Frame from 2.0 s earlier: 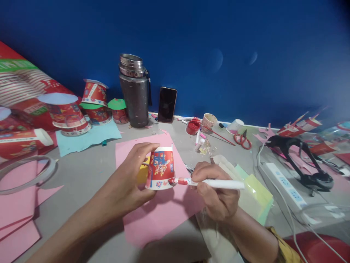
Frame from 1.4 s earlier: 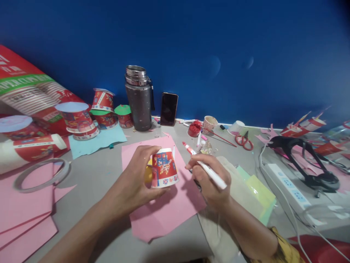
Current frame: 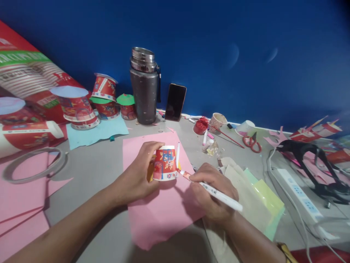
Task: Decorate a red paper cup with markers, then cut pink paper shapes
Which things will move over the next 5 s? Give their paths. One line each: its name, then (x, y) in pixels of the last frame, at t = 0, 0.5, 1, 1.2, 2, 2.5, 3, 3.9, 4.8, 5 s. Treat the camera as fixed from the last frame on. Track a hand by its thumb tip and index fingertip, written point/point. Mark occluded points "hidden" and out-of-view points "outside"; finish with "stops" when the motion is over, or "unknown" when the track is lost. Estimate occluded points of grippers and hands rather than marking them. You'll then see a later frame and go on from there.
white marker with red tip: (209, 190) (197, 200) (195, 200) (196, 200) (197, 200) (197, 201) (198, 201) (198, 201) (203, 197) (199, 200)
left hand: (161, 176)/(166, 146) (156, 177)/(168, 148) (158, 178)/(168, 148) (159, 178)/(168, 148) (160, 177)/(168, 149) (160, 179)/(169, 150) (162, 180)/(170, 150) (164, 181)/(170, 150) (167, 180)/(171, 151) (169, 181)/(171, 150)
right hand: (195, 183)/(188, 183) (183, 192)/(177, 195) (182, 192)/(177, 196) (182, 192)/(178, 197) (183, 192)/(180, 198) (183, 194)/(180, 199) (183, 193)/(181, 200) (184, 194)/(181, 200) (188, 191)/(185, 195) (187, 192)/(184, 197)

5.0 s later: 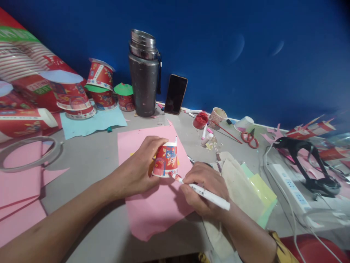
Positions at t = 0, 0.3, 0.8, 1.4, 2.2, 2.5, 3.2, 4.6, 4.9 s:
red patterned paper cup: (166, 160) (166, 160) (166, 160) (167, 157) (173, 152) (174, 155) (173, 163) (168, 153) (168, 151)
white marker with red tip: (199, 191) (197, 190) (198, 189) (214, 175) (195, 153) (201, 152) (205, 155) (180, 145) (182, 142)
left hand: (168, 173)/(170, 143) (168, 175)/(171, 143) (168, 174)/(171, 143) (156, 169)/(168, 139) (178, 182)/(171, 138) unknown
right hand: (187, 183)/(184, 188) (184, 183)/(182, 188) (185, 182)/(183, 188) (203, 171)/(195, 165) (176, 186)/(185, 138) (174, 185)/(191, 136) (175, 198)/(191, 140) (161, 174)/(170, 138) (164, 177)/(175, 132)

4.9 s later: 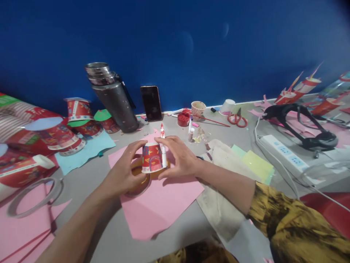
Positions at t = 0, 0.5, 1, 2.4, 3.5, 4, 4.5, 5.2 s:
red patterned paper cup: (154, 158) (150, 152) (147, 151) (145, 152) (152, 164) (152, 159) (152, 159) (151, 162)
white marker with red tip: (163, 146) (165, 145) (175, 147) (180, 158) (170, 174) (183, 137) (181, 149) (173, 161)
left hand: (149, 171)/(147, 143) (148, 168)/(142, 143) (145, 166)/(138, 141) (146, 166)/(137, 141) (151, 178)/(148, 148) (148, 175)/(145, 146) (149, 170)/(146, 145) (149, 171)/(149, 147)
right hand: (155, 183)/(152, 139) (159, 170)/(155, 139) (168, 149)/(162, 146) (173, 155)/(161, 147) (163, 181)/(152, 151) (175, 136)/(179, 141) (171, 151)/(172, 154) (162, 162)/(162, 166)

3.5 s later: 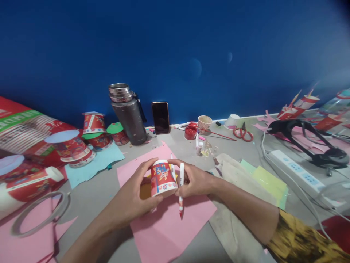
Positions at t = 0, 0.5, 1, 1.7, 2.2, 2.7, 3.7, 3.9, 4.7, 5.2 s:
white marker with red tip: (181, 189) (195, 151) (195, 164) (188, 177) (193, 170) (194, 170) (198, 161) (197, 161) stops
left hand: (163, 193)/(159, 161) (158, 190)/(156, 159) (159, 185)/(157, 159) (159, 186)/(161, 160) (160, 185)/(159, 159) stops
right hand: (175, 198)/(162, 164) (188, 150)/(191, 155) (184, 166)/(186, 169) (177, 177)/(177, 181) (183, 170)/(185, 176) (183, 170)/(185, 176) (188, 161)/(190, 166) (187, 161)/(187, 166) stops

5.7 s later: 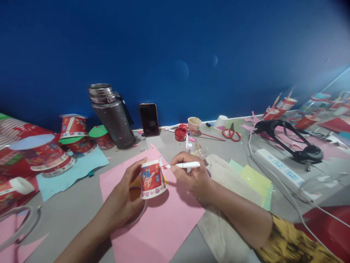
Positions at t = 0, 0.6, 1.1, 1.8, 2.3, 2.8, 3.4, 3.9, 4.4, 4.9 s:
red patterned paper cup: (152, 180) (151, 178) (153, 179) (152, 179) (146, 176) (150, 183) (148, 179) (148, 180) (147, 176) (148, 176)
white marker with red tip: (181, 166) (181, 167) (181, 171) (183, 164) (171, 158) (164, 169) (178, 177) (175, 181) (180, 170) (181, 163)
left hand: (149, 189)/(145, 161) (150, 188)/(143, 162) (148, 190)/(144, 162) (149, 190)/(144, 162) (148, 193)/(138, 161) (149, 203)/(145, 161) (153, 191)/(146, 163) (153, 191)/(147, 164) (150, 191)/(142, 161) (150, 191)/(142, 160)
right hand: (173, 167)/(172, 171) (172, 170)/(172, 173) (171, 173)/(170, 175) (175, 166)/(175, 171) (158, 196)/(160, 154) (157, 214)/(152, 163) (167, 177)/(164, 182) (164, 181)/(163, 187) (171, 171)/(170, 177) (174, 164)/(174, 170)

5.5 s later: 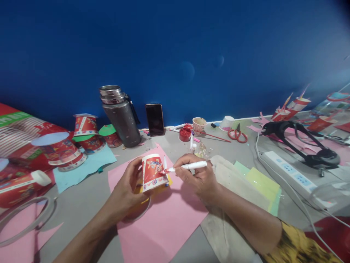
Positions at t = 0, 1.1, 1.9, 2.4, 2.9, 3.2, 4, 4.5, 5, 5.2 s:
red patterned paper cup: (154, 172) (151, 173) (156, 177) (158, 179) (156, 179) (154, 178) (154, 175) (155, 174) (153, 172) (153, 176)
white marker with red tip: (185, 167) (186, 160) (187, 158) (187, 159) (190, 155) (189, 154) (183, 171) (186, 165) (181, 153) (172, 158)
left hand: (155, 186)/(146, 159) (155, 186)/(143, 160) (156, 186)/(146, 161) (158, 188)/(150, 161) (157, 192)/(148, 163) (156, 194)/(147, 162) (155, 184)/(145, 160) (155, 184)/(146, 160) (157, 188)/(144, 158) (159, 199)/(147, 158)
right hand: (175, 168)/(174, 172) (178, 161)/(179, 167) (179, 159)/(179, 161) (179, 160)/(179, 164) (182, 155)/(182, 159) (181, 155)/(181, 159) (172, 172)/(171, 174) (175, 167)/(174, 171) (170, 169)/(173, 150) (161, 202)/(162, 154)

